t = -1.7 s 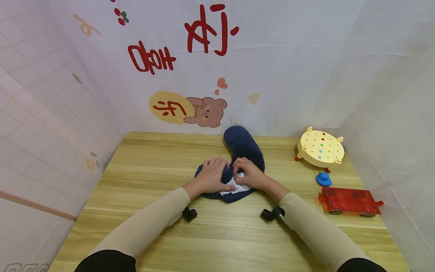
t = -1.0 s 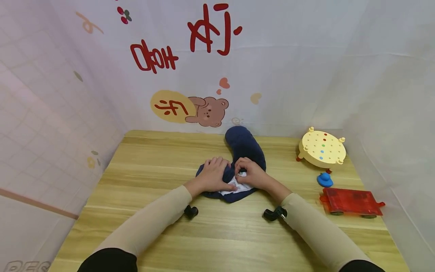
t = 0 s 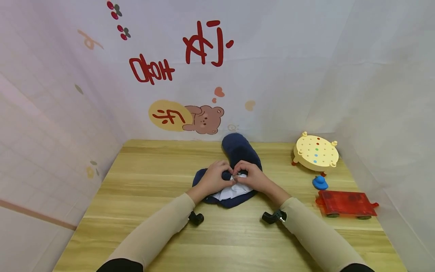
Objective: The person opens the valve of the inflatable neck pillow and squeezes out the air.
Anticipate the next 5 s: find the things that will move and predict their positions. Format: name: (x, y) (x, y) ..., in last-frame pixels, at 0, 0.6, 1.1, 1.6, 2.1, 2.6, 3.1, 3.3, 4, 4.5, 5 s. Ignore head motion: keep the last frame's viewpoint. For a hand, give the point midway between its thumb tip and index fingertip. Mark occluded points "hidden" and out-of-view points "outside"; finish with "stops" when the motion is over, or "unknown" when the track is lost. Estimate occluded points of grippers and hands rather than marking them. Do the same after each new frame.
right hand: (234, 179) (236, 162) (228, 151) (228, 151) (228, 154) (229, 147) (233, 151) (236, 159) (239, 171) stops

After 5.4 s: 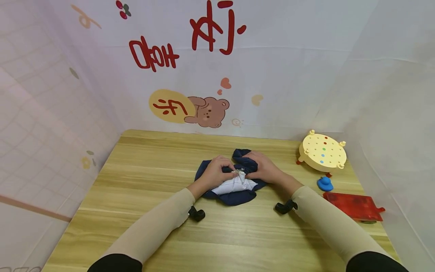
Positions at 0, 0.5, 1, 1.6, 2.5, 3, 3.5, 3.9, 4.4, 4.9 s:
right hand: (243, 169) (245, 164) (240, 171) (237, 174) (235, 176) (236, 177) stops

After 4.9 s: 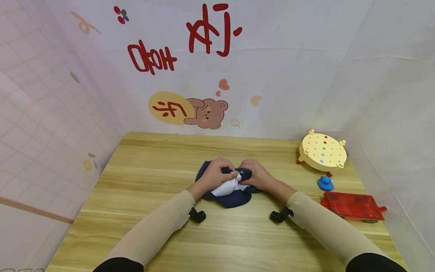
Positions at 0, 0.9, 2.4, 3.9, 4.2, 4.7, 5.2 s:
right hand: (238, 180) (233, 177) (228, 179) (229, 178) (230, 178) (231, 178) (238, 177)

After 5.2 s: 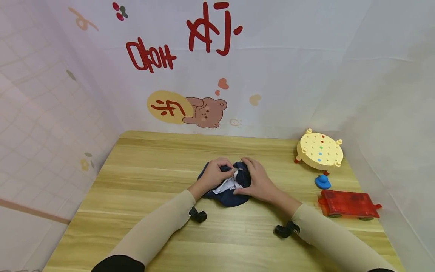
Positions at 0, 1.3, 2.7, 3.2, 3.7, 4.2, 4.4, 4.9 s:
left hand: (235, 172) (234, 172) (231, 182) (234, 181) (233, 182) (225, 176) (208, 169) (206, 174)
right hand: (237, 176) (229, 179) (233, 173) (231, 175) (231, 176) (242, 171) (255, 167) (249, 172)

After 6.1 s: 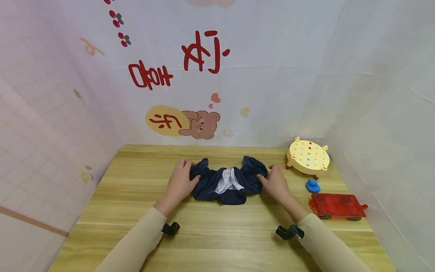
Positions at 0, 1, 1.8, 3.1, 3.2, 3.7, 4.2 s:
navy inflatable neck pillow: (228, 182) (243, 192) (243, 194) (234, 177) stops
left hand: (196, 172) (223, 221) (218, 164) (227, 173) (226, 175) (220, 171) (220, 170)
right hand: (264, 172) (242, 162) (261, 198) (244, 176) (246, 175) (247, 169) (247, 170)

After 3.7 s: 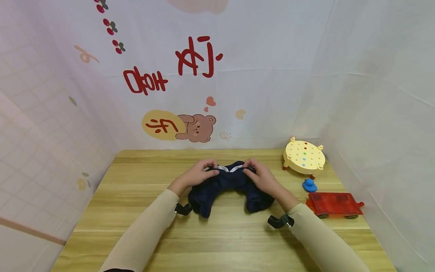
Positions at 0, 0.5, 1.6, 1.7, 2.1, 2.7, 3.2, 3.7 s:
left hand: (217, 173) (217, 172) (196, 202) (195, 204) (209, 182) (206, 171) (204, 184) (213, 186)
right hand: (244, 171) (244, 171) (262, 200) (262, 201) (242, 183) (240, 175) (243, 183) (237, 184)

